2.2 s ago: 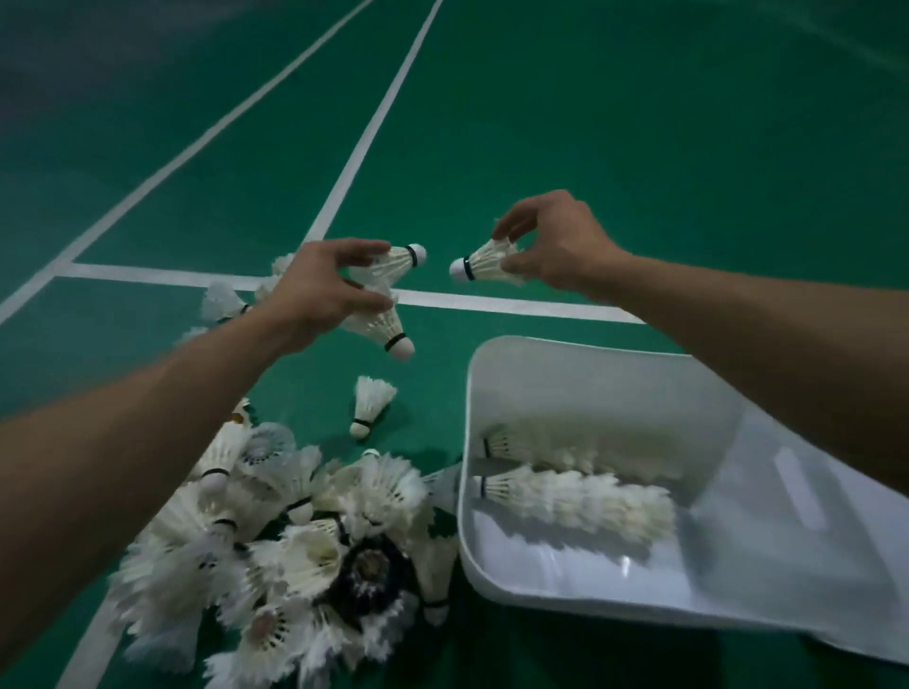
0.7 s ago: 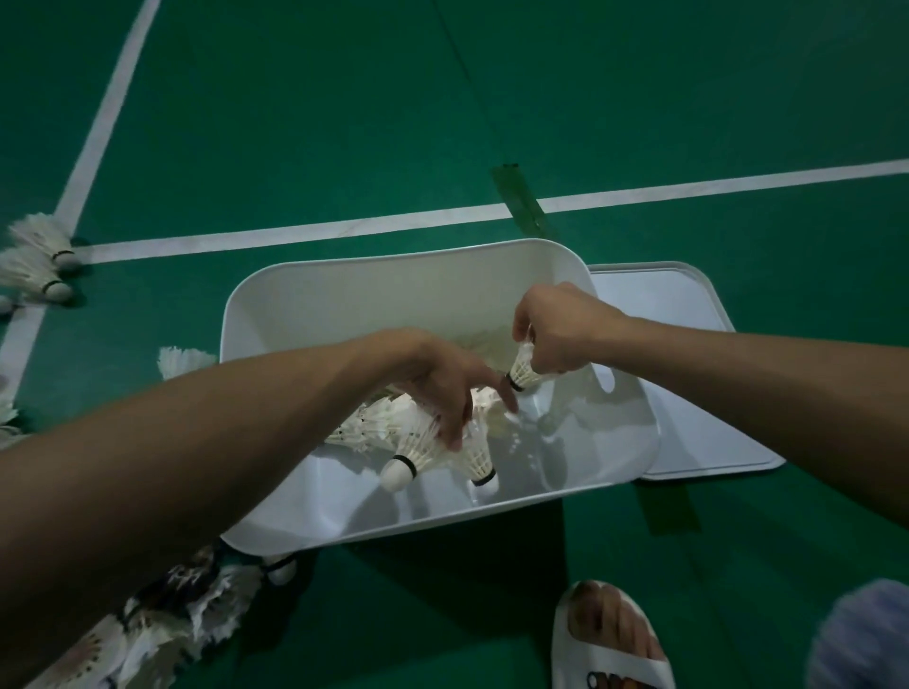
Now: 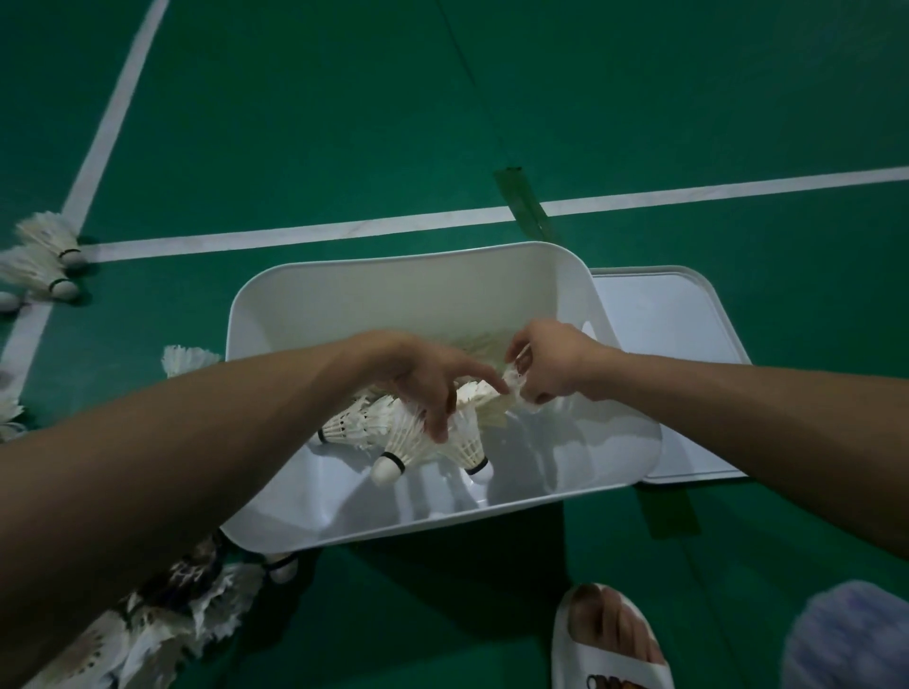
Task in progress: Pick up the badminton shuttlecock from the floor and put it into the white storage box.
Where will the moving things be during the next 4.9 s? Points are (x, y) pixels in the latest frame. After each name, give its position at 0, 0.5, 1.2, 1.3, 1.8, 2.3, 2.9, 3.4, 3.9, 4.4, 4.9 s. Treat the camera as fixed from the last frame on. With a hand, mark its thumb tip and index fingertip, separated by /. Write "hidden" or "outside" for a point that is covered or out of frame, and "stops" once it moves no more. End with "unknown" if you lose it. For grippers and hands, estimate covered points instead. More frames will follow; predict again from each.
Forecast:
white feather shuttlecock: (470, 445) (457, 433) (484, 414) (491, 406) (505, 402) (508, 398) (535, 370) (538, 348) (530, 344) (522, 363) (521, 386)
white feather shuttlecock: (401, 446) (388, 445) (414, 449) (424, 447) (429, 441) (402, 457) (421, 444) (438, 439) (430, 434) (421, 433) (420, 441)
row of nested white shuttlecocks: (405, 419) (405, 419) (405, 419) (405, 419) (405, 419) (405, 419) (405, 419) (405, 419) (405, 419) (411, 418) (423, 419)
left hand: (440, 435)/(506, 388) (418, 433)/(475, 381) (454, 430)/(486, 364) (464, 423)/(490, 356) (469, 416)/(484, 350) (424, 424)/(452, 392) (446, 431)/(507, 391) (462, 429)/(536, 409) (451, 411)/(518, 385) (436, 406)/(509, 380) (429, 411)/(507, 370)
right hand: (527, 398)/(507, 366) (525, 404)/(517, 373) (491, 428)/(471, 346) (492, 419)/(474, 324) (502, 406)/(464, 305) (515, 387)/(517, 385) (530, 366)/(506, 309) (547, 345)/(515, 303) (533, 339)/(509, 297) (510, 357)/(515, 324) (510, 384)/(517, 357)

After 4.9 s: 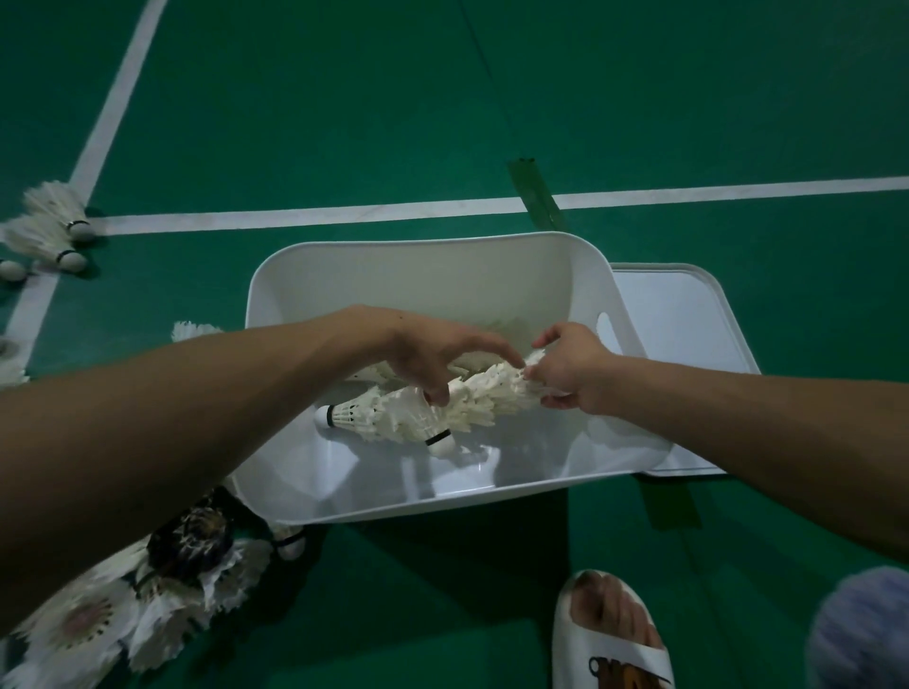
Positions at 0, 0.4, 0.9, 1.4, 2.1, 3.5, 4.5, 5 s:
white feather shuttlecock: (430, 425) (391, 459) (377, 456) (379, 465) (415, 430) (377, 450) (352, 462) (352, 462)
row of nested white shuttlecocks: (433, 403) (443, 423) (443, 402) stops
left hand: (441, 395)/(519, 358) (403, 426)/(473, 394) (378, 426)/(458, 392) (379, 441)/(448, 405) (398, 417)/(431, 335) (318, 413)/(318, 328) (213, 389)/(217, 371) (138, 371)/(135, 351)
right hand: (520, 372)/(528, 346) (521, 385)/(525, 360) (532, 376)/(529, 357) (537, 370)/(536, 353) (425, 424)/(419, 345) (380, 466)/(393, 416) (309, 396)/(326, 391) (142, 302)/(144, 296)

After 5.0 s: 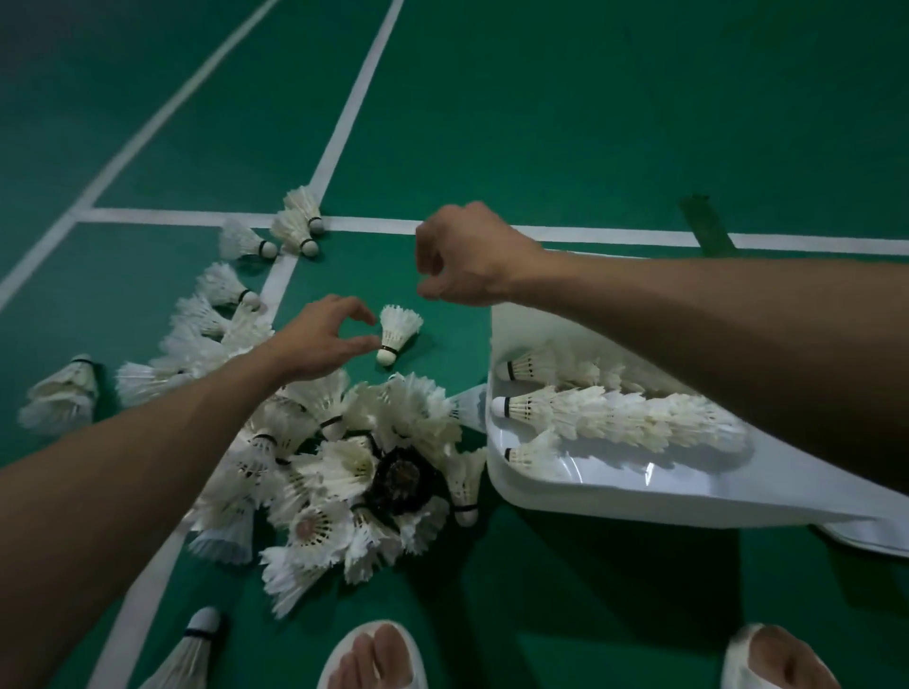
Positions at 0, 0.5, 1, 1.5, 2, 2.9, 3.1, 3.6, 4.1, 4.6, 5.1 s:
white feather shuttlecock: (396, 332) (396, 332) (392, 340) (395, 324) (389, 299) (657, 344) (632, 422) (587, 454) (562, 458) (564, 462) (580, 465)
white plastic shuttlecock: (301, 361) (301, 361) (301, 361) (313, 343) (304, 315) (589, 247) (592, 276) (611, 275) (612, 296) (614, 308) (609, 349)
white feather shuttlecock: hidden hidden hidden (280, 366) (284, 354) (571, 327) (572, 344) (593, 334) (593, 346) (581, 357) (564, 387)
left hand: (379, 338)/(374, 322) (329, 367)/(331, 344) (295, 358)/(320, 343) (294, 349)/(309, 355) (294, 355)/(302, 305) (563, 329)/(567, 240) (569, 350)/(569, 266) (580, 333)/(597, 268) (585, 340)/(603, 284) (583, 347)/(608, 297) (578, 364)/(605, 329)
right hand: (424, 281)/(423, 276) (380, 318)/(387, 294) (394, 329)/(381, 314) (395, 314)/(380, 303) (394, 282)/(380, 276) (682, 358)/(660, 314) (651, 437)/(628, 389) (592, 468)/(581, 437) (580, 475)/(573, 442) (587, 486)/(583, 451) (635, 381)/(668, 365)

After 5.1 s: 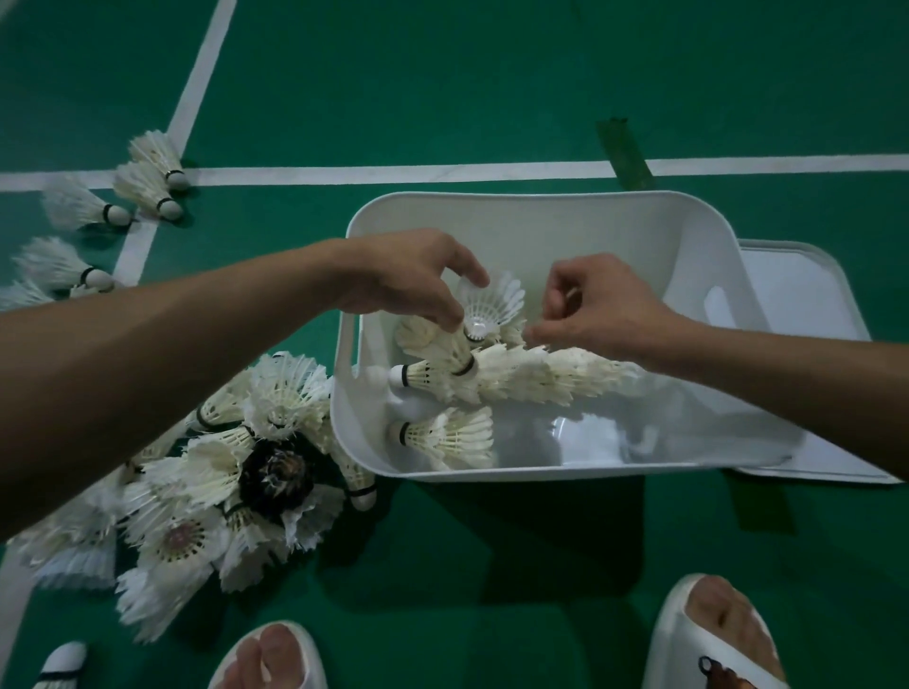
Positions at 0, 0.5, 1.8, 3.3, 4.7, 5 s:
white plastic shuttlecock: (489, 305) (505, 344) (512, 425) (497, 442) stops
white feather shuttlecock: (447, 352) (473, 386) (465, 343) (573, 399) (528, 446) (537, 441)
left hand: (457, 326)/(490, 282) (469, 356)/(508, 320) (457, 321)/(488, 285) (506, 389)/(525, 351) (450, 438)/(525, 408) (454, 441)/(521, 397)
right hand: (522, 338)/(554, 317) (509, 364)/(520, 362) (529, 417)/(534, 411) (564, 379)/(550, 337) (541, 454)/(536, 422) (544, 444)/(551, 413)

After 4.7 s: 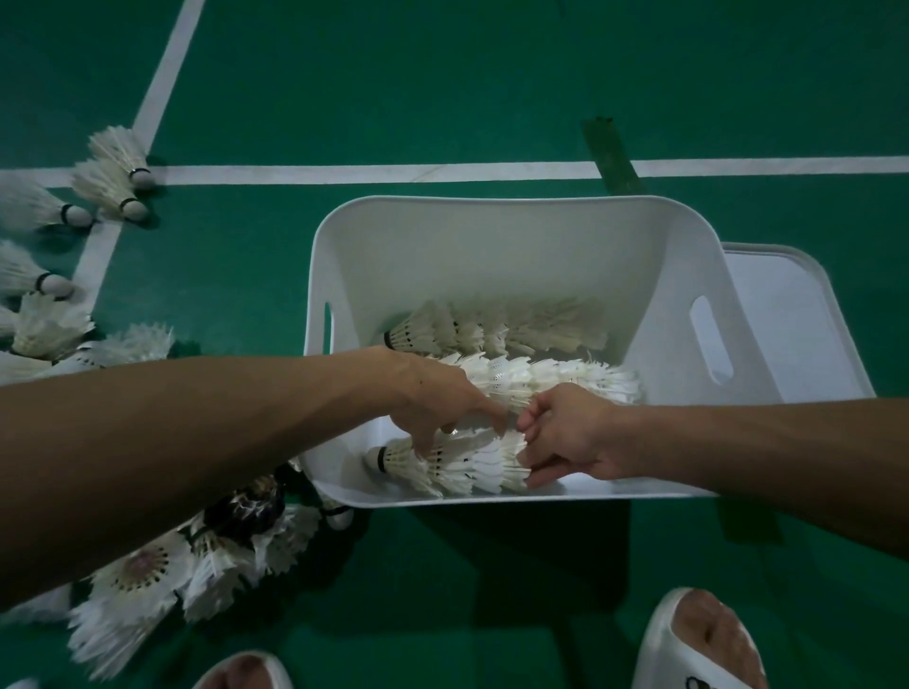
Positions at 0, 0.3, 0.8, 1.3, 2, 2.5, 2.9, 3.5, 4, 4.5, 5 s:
white feather shuttlecock: hidden hidden hidden (99, 378) (127, 365) (170, 335) (167, 340) (179, 238) (416, 178) (543, 318) (575, 376)
white feather shuttlecock: hidden hidden hidden hidden (68, 342) (85, 359) (88, 353) (65, 197) (267, 82) (488, 251) (517, 271)
white feather shuttlecock: hidden hidden hidden hidden (94, 415) (94, 415) (92, 408) (74, 264) (268, 192) (463, 333) (496, 341)
left hand: (432, 451)/(510, 418) (436, 454)/(506, 407) (409, 346)/(421, 293) (142, 319)/(144, 283) (87, 370)/(87, 330) (93, 386)/(85, 330) (96, 407)/(80, 334) (92, 283)/(46, 172) (286, 233)/(255, 53) (453, 356)/(482, 222) (481, 363)/(512, 251)
right hand: (526, 466)/(521, 433) (529, 457)/(536, 424) (464, 376)/(464, 316) (226, 271)/(238, 217) (99, 356)/(81, 312) (176, 307)/(139, 292) (170, 311)/(135, 297) (200, 226)/(194, 199) (451, 203)/(449, 147) (568, 340)/(559, 266) (606, 384)/(583, 327)

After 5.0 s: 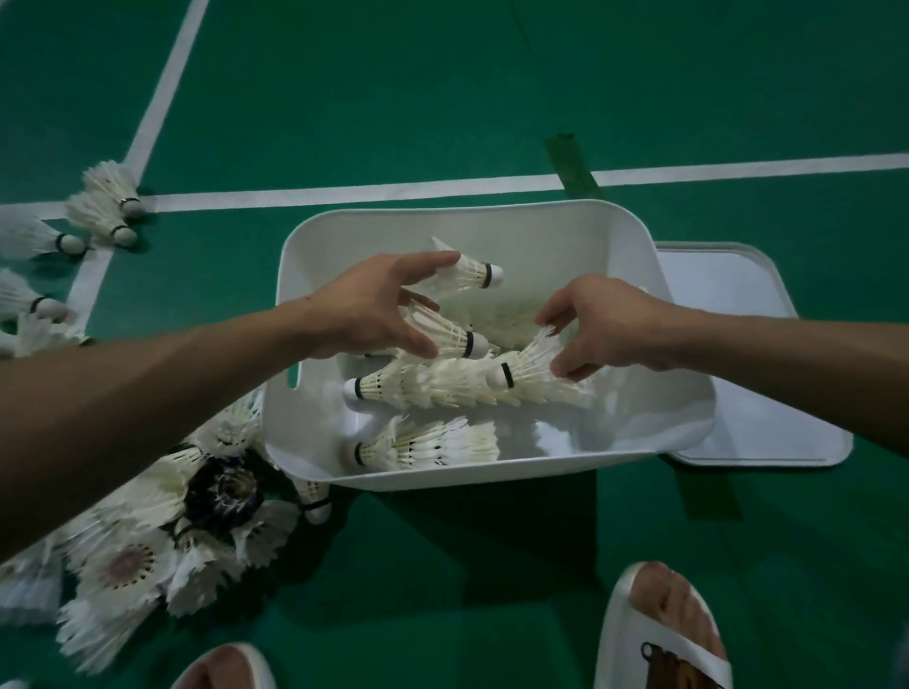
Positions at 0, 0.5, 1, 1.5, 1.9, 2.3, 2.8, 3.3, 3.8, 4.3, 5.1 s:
white feather shuttlecock: (527, 367) (541, 407) (512, 433) (499, 438) stops
white feather shuttlecock: (466, 271) (478, 281) (470, 283) (469, 282) (470, 283) (486, 281) (497, 314) (525, 335) (553, 400) (524, 431) (522, 436)
white feather shuttlecock: (449, 335) (460, 343) (456, 344) (457, 344) (456, 345) (468, 343) (467, 371) (479, 365) (473, 359) (462, 348) (484, 353)
left hand: (437, 357)/(462, 254) (448, 366)/(477, 264) (447, 364)/(475, 267) (448, 364)/(478, 267) (445, 365)/(477, 266) (458, 361)/(489, 265) (456, 385)/(504, 289) (462, 382)/(515, 298) (459, 375)/(494, 317) (455, 364)/(486, 314) (486, 380)/(496, 317)
right hand: (556, 372)/(537, 323) (564, 408)/(538, 367) (525, 442)/(516, 407) (508, 457)/(494, 418) (514, 412)/(532, 394) (545, 385)/(551, 382) (517, 332)/(519, 282) (524, 344)/(508, 281) (557, 388)/(537, 358) (537, 434)/(520, 405) (489, 391)/(487, 319)

